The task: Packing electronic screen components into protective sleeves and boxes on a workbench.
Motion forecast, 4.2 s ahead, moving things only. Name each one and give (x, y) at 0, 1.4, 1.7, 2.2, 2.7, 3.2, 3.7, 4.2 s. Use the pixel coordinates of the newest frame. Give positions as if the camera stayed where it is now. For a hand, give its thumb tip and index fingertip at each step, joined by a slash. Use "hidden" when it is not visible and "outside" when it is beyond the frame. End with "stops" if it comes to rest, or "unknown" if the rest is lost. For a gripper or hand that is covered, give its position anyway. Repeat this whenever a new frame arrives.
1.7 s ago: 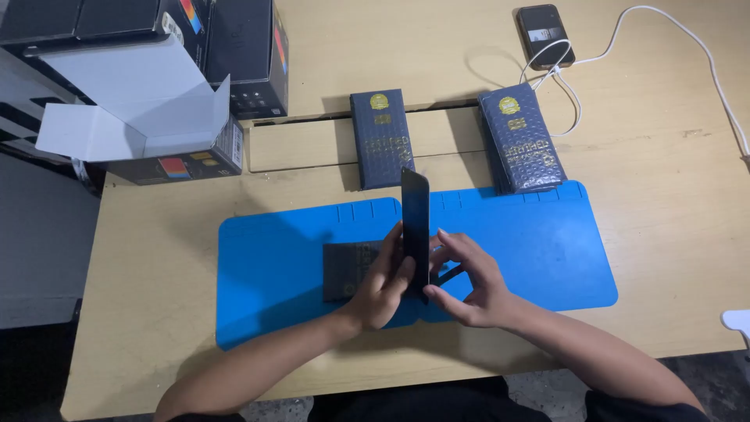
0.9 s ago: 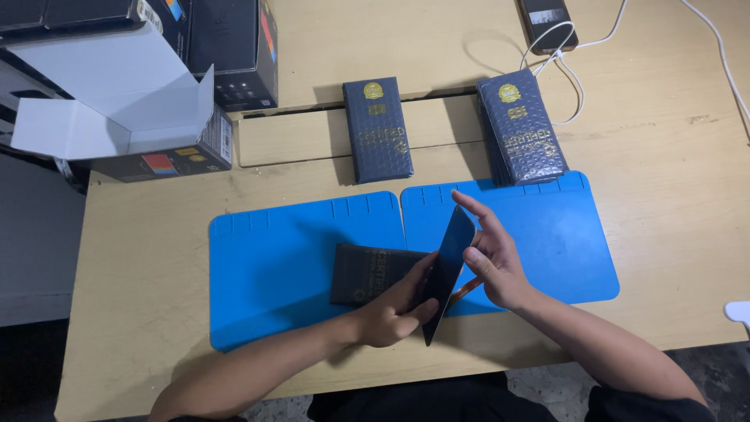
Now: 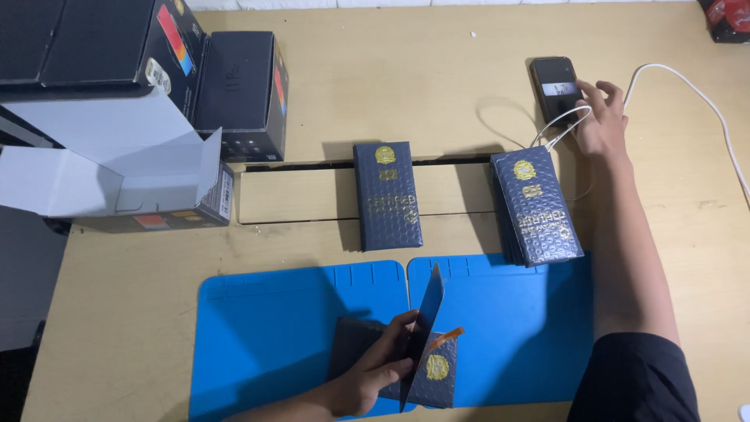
right hand: (584, 102)/(576, 83) (583, 129)/(563, 116) (588, 128)/(582, 95) (578, 131)/(564, 107) (580, 130)/(564, 115) (580, 130)/(572, 103) (580, 132)/(567, 105) (583, 130)/(565, 115)

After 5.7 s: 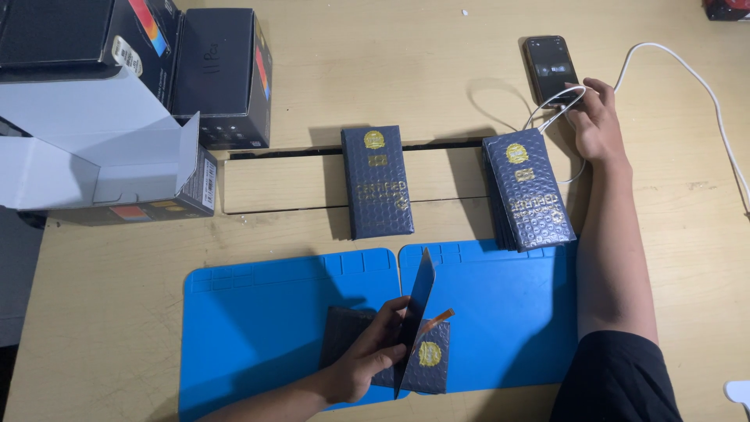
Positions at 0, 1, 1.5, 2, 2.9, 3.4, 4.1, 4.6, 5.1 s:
phone screen panel with orange flex cable: (415, 319) (415, 319) (414, 319) (413, 308) (413, 307) (411, 305) (408, 296) (434, 300) (426, 297)
black smartphone: (552, 71) (552, 71) (552, 71) (547, 70) (548, 68) (548, 66) outside hidden hidden
left hand: (402, 343)/(411, 298) (401, 342)/(412, 298) (401, 338)/(411, 298) (400, 338)/(410, 301) (402, 336)/(412, 299) (401, 332)/(412, 295) (393, 319)/(414, 295) (423, 331)/(432, 308) (412, 327)/(424, 306)
right hand: (574, 111)/(566, 86) (573, 113)/(565, 95) (592, 90)/(586, 63) (552, 58)/(543, 40) (554, 58)/(546, 39) (533, 81)/(574, 29) outside unknown

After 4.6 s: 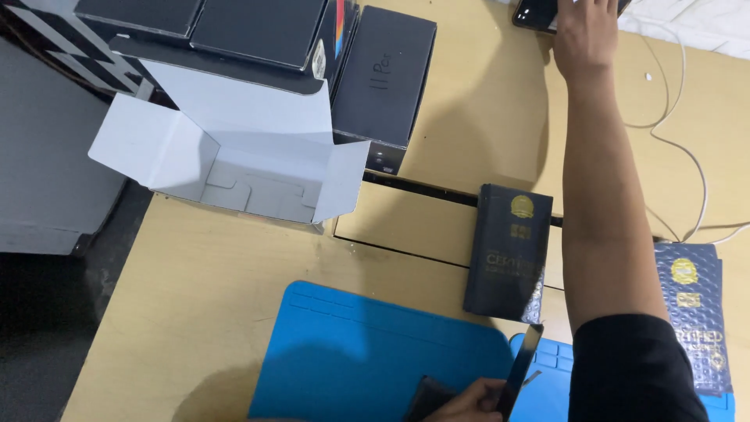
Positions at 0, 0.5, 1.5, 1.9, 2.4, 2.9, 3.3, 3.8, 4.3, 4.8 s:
phone screen panel with orange flex cable: (516, 381) (510, 376) (514, 371) (511, 367) (512, 369) (514, 359) stops
left hand: (500, 414)/(508, 386) (490, 407)/(501, 382) (497, 392)/(506, 377) (492, 392)/(507, 377) (491, 395)/(505, 377) (495, 384)/(512, 371) stops

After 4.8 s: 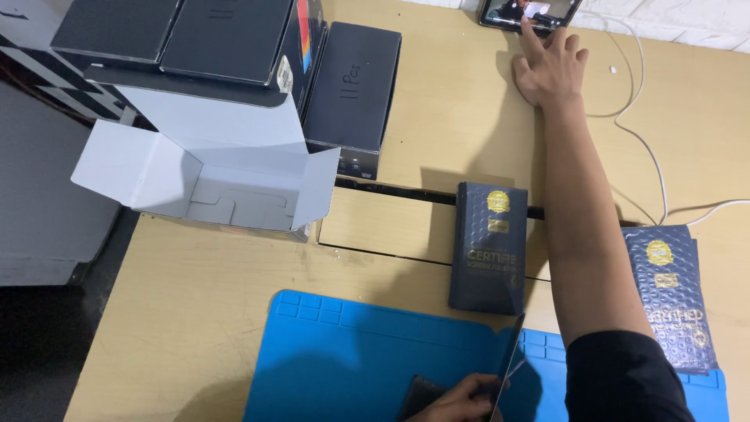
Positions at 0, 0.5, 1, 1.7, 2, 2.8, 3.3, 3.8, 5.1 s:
phone screen panel with orange flex cable: (507, 369) (510, 370) (511, 369) (509, 370) (501, 380) outside (544, 419) (553, 416) (577, 399)
left hand: (488, 396)/(506, 382) (490, 398)/(508, 384) (490, 398)/(508, 385) (491, 392)/(509, 379) (487, 392)/(510, 377) outside outside outside outside
right hand: (520, 56)/(525, 19) (518, 57)/(518, 23) (519, 57)/(521, 26) (536, 61)/(532, 34) (600, 38)/(578, 21) outside/(539, 395) outside outside outside

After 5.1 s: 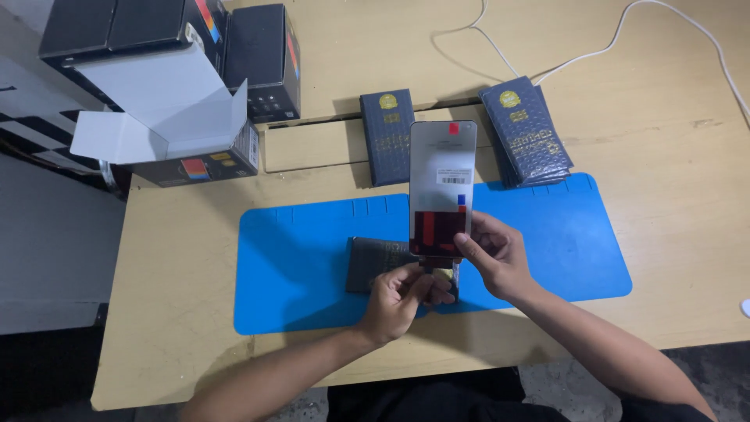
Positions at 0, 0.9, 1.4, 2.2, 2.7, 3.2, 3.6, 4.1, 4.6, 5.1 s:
phone screen panel with orange flex cable: (442, 189) (415, 203) (404, 215) (400, 250) (425, 245) (413, 257) (396, 273) (413, 259) (416, 236) (441, 277)
left hand: (436, 277)/(446, 276) (426, 301)/(427, 287) (415, 287)/(422, 276) (420, 296)/(422, 291) (437, 313)/(438, 302) (415, 280)/(413, 269) (380, 253)/(382, 264) (428, 297)/(408, 267) (392, 266)/(392, 236) (434, 305)/(442, 264)
right hand: (455, 230)/(447, 209) (434, 240)/(424, 220) (427, 256)/(417, 234) (431, 269)/(414, 271) (456, 287)/(429, 264) (413, 325)/(413, 238) (402, 361)/(393, 261) (418, 344)/(411, 244) (451, 266)/(465, 211) (436, 290)/(460, 213)

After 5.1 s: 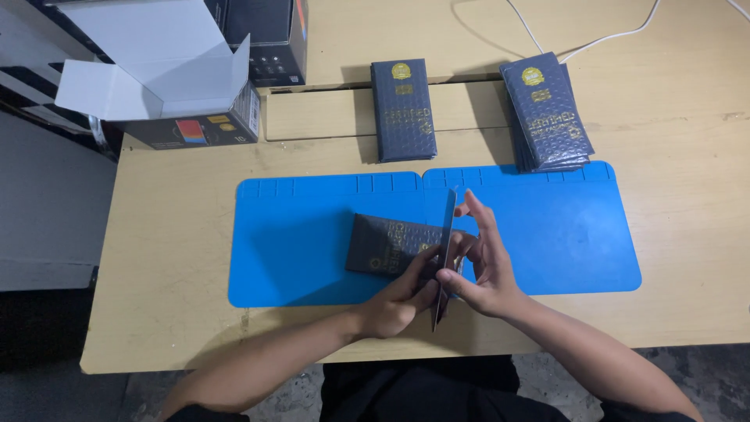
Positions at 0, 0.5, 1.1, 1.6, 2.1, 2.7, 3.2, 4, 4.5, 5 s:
phone screen panel with orange flex cable: (446, 258) (458, 276) (431, 249) (395, 228) (416, 241) (416, 225) (416, 226) (427, 236) (433, 239) (402, 221)
left hand: (437, 286)/(448, 245) (461, 309)/(465, 257) (425, 274)/(433, 233) (384, 252)/(424, 232) (434, 253)/(431, 230) (438, 270)/(414, 221) (435, 271)/(414, 222) (433, 269)/(422, 238) (425, 264)/(423, 248) (397, 244)/(385, 205)
right hand: (441, 271)/(473, 192) (486, 222)/(474, 206) (426, 295)/(439, 203) (415, 321)/(398, 250) (448, 253)/(445, 209) (438, 247)/(442, 226) (439, 243)/(441, 232) (424, 273)/(431, 276) (426, 290)/(419, 290) (434, 296)/(426, 257)

